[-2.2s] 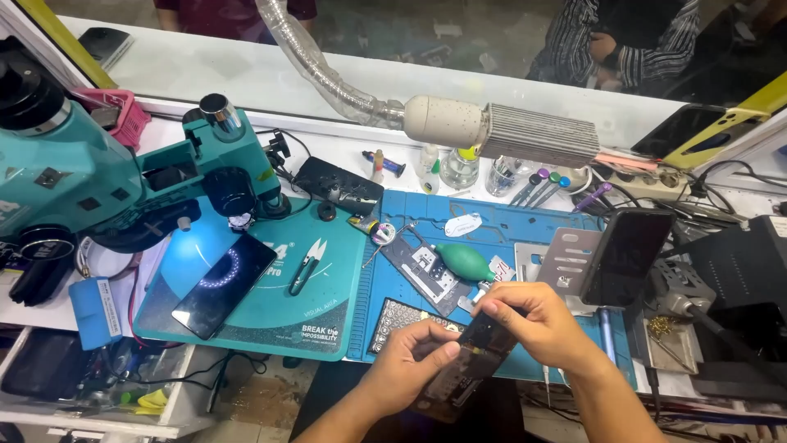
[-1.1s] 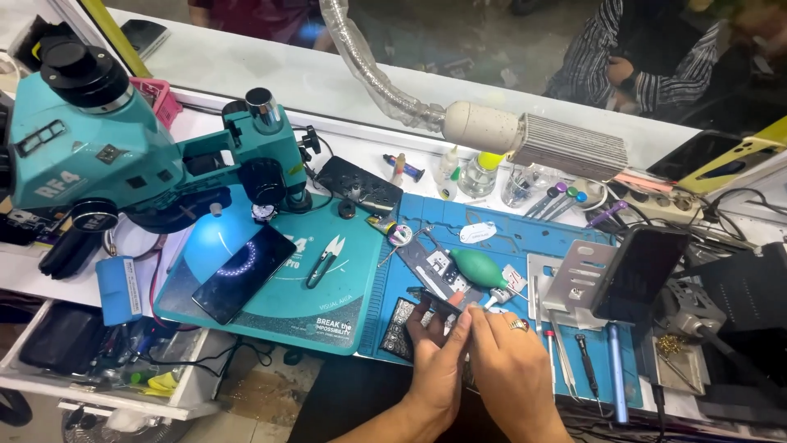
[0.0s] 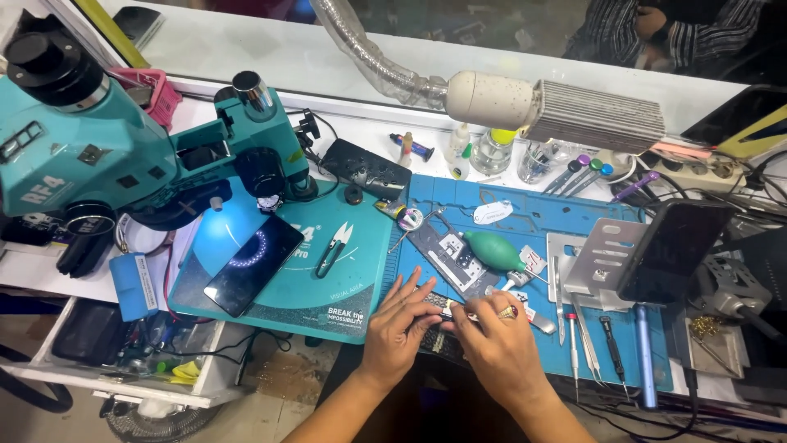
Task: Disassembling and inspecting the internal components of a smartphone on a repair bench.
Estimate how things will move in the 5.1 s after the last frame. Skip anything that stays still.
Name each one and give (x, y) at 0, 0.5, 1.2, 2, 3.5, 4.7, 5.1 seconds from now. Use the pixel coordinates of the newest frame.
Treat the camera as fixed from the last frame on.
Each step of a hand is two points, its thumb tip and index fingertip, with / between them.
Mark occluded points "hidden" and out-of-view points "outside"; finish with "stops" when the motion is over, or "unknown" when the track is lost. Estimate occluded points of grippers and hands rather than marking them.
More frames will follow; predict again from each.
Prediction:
opened smartphone without back cover: (440, 314) (441, 310) (438, 315) (445, 320) (485, 336) (492, 329) (464, 322)
left hand: (438, 320)/(440, 312) (433, 315)/(431, 305) (434, 320)/(444, 309) (431, 319)/(428, 306) (499, 344)/(501, 332) (481, 327)/(482, 320) (458, 331)/(458, 299)
right hand: (445, 318)/(453, 306) (446, 313)/(453, 311) (449, 317)/(457, 314) (464, 327)/(472, 316) (516, 337)/(507, 344) (500, 343)/(517, 305) (481, 334)/(487, 323)

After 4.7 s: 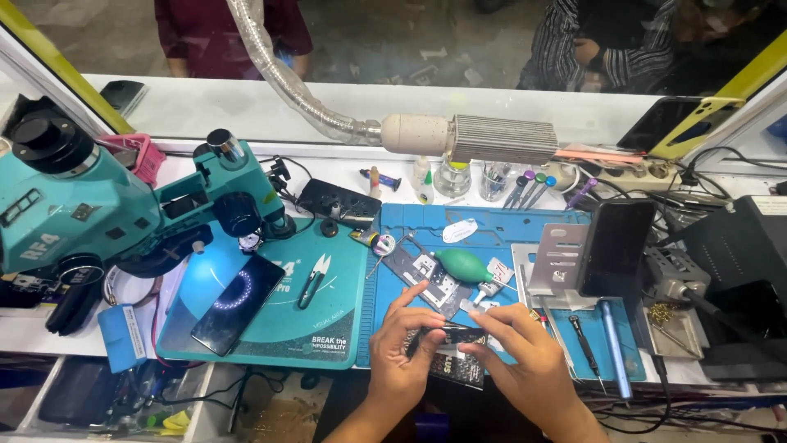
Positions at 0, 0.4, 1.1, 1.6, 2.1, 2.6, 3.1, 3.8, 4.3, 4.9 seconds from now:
opened smartphone without back cover: (453, 335) (428, 331) (410, 331) (417, 335) (425, 339) (421, 354) (426, 346) (424, 315) (419, 322) (425, 324)
left hand: (440, 332)/(442, 327) (420, 338)/(419, 311) (390, 318)/(397, 315) (377, 311)/(382, 312) (389, 319)/(394, 315) (415, 354)/(418, 350) (426, 376)/(425, 364) (434, 340)/(416, 315) stops
right hand: (464, 348)/(473, 310) (446, 341)/(451, 330) (419, 338)/(425, 313) (439, 356)/(464, 323) (440, 353)/(456, 323) (424, 348)/(425, 330) (429, 363)/(430, 338) (458, 346)/(433, 344) (455, 345)/(428, 348) (460, 344)/(438, 335)

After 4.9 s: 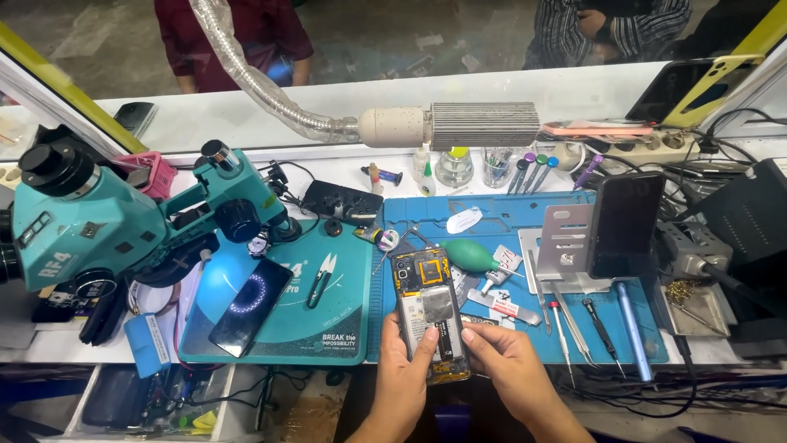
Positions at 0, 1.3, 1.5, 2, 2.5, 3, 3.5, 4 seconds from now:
opened smartphone without back cover: (429, 315) (423, 313) (427, 315) (425, 315) (439, 299) (440, 275) (443, 272) (421, 330)
left hand: (432, 328)/(423, 308) (415, 319)/(428, 312) (414, 316)/(432, 324) (424, 327)/(434, 308) (426, 295)/(445, 315) (434, 284)/(437, 261) (482, 319)/(431, 256) (423, 331)/(415, 305)
right hand: (465, 333)/(443, 325) (451, 358)/(438, 335) (446, 363)/(435, 337) (454, 354)/(442, 327) (459, 329)/(435, 307) (469, 295)/(469, 267) (457, 288)/(434, 275) (505, 315)/(487, 326)

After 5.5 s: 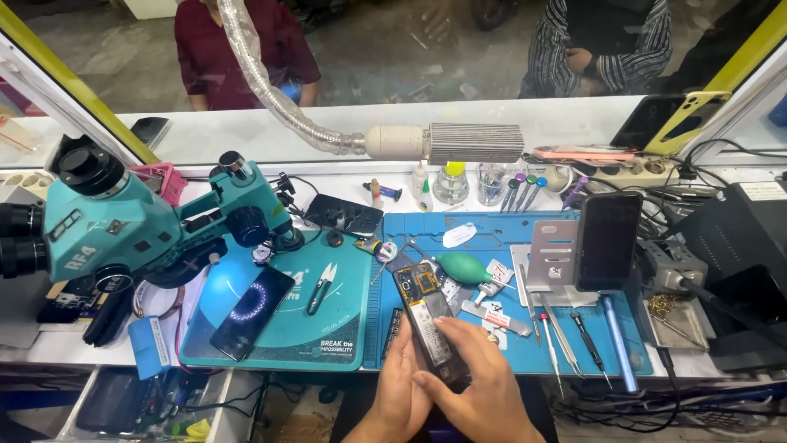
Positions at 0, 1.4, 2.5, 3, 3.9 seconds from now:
opened smartphone without back cover: (430, 322) (432, 323) (431, 321) (432, 322) (396, 314)
left hand: (404, 317)/(447, 302) (420, 348)/(400, 300) (420, 346)/(403, 303) (421, 347)/(405, 302) (403, 337)/(396, 301)
right hand: (418, 374)/(435, 323) (458, 348)/(462, 283) (454, 345)/(454, 308) (456, 345)/(455, 308) (424, 359)/(417, 328)

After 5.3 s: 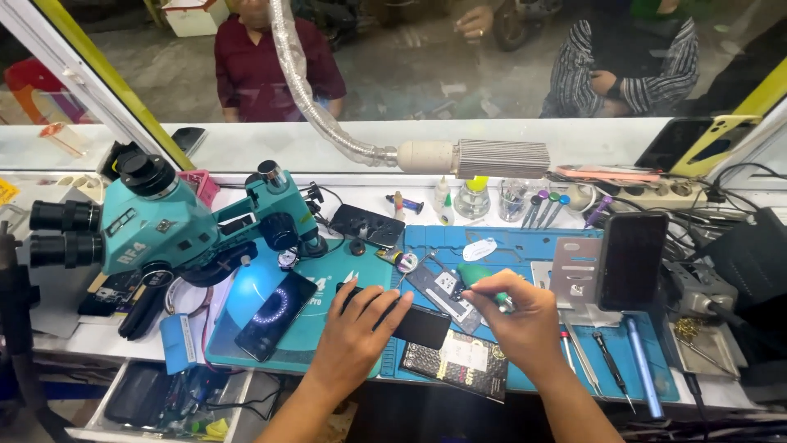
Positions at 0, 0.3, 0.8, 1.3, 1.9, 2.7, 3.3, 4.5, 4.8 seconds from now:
opened smartphone without back cover: (400, 320) (404, 320) (401, 331) (371, 302) (401, 316) (406, 317) (381, 301) (400, 308) (398, 317)
green rubber air blower: (477, 276) (477, 276) (477, 276) (477, 276) (488, 234) (489, 268) stops
silver screwdriver with red cap: (567, 352) (567, 352) (567, 352) (567, 352) (567, 352) (567, 352) (572, 323) (482, 297) (478, 328)
left hand: (382, 313)/(409, 296) (387, 314)/(414, 300) (392, 323)/(413, 311) (399, 329)/(383, 286) (370, 304)/(418, 294) (376, 304)/(422, 292) (347, 293)/(388, 270) (370, 302)/(397, 280) (360, 313)/(399, 286)
right hand: (467, 297)/(473, 293) (452, 309)/(459, 310) (438, 353)/(440, 336) (481, 291)/(484, 267) (507, 247)/(497, 225) (524, 364)/(525, 356) (571, 348)/(588, 307) (476, 299)/(496, 276) (470, 328)/(490, 313)

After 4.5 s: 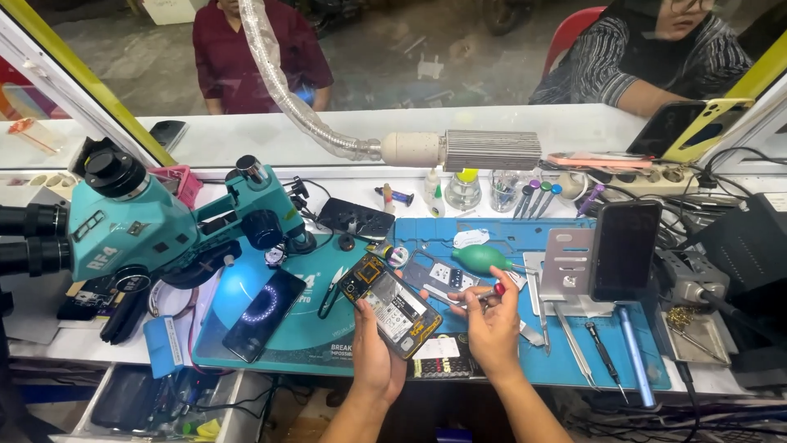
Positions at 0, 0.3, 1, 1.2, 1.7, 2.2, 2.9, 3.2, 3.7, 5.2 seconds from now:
opened smartphone without back cover: (391, 305) (390, 314) (402, 305) (408, 305) (428, 310) stops
silver screwdriver with red cap: (473, 297) (470, 328) (473, 308) (497, 304) (492, 324) (491, 336) (474, 330) (469, 327) (462, 319) (436, 310)
left hand: (360, 301)/(388, 277) (351, 312)/(391, 282) (367, 306)/(395, 280) (391, 304)/(357, 279) (441, 320)/(443, 306) (435, 316)/(443, 310) (434, 318)/(439, 317) (433, 316)/(437, 317) (428, 314)/(437, 320) (438, 328)/(391, 274)
right hand: (469, 294)/(489, 270) (464, 323)/(483, 307) (471, 301)/(481, 299) (499, 293)/(515, 295) (494, 302)/(513, 301) (501, 309)/(520, 308) (486, 303)/(505, 303) (483, 303)/(501, 301) (476, 300)/(495, 294) (433, 294)/(449, 288)

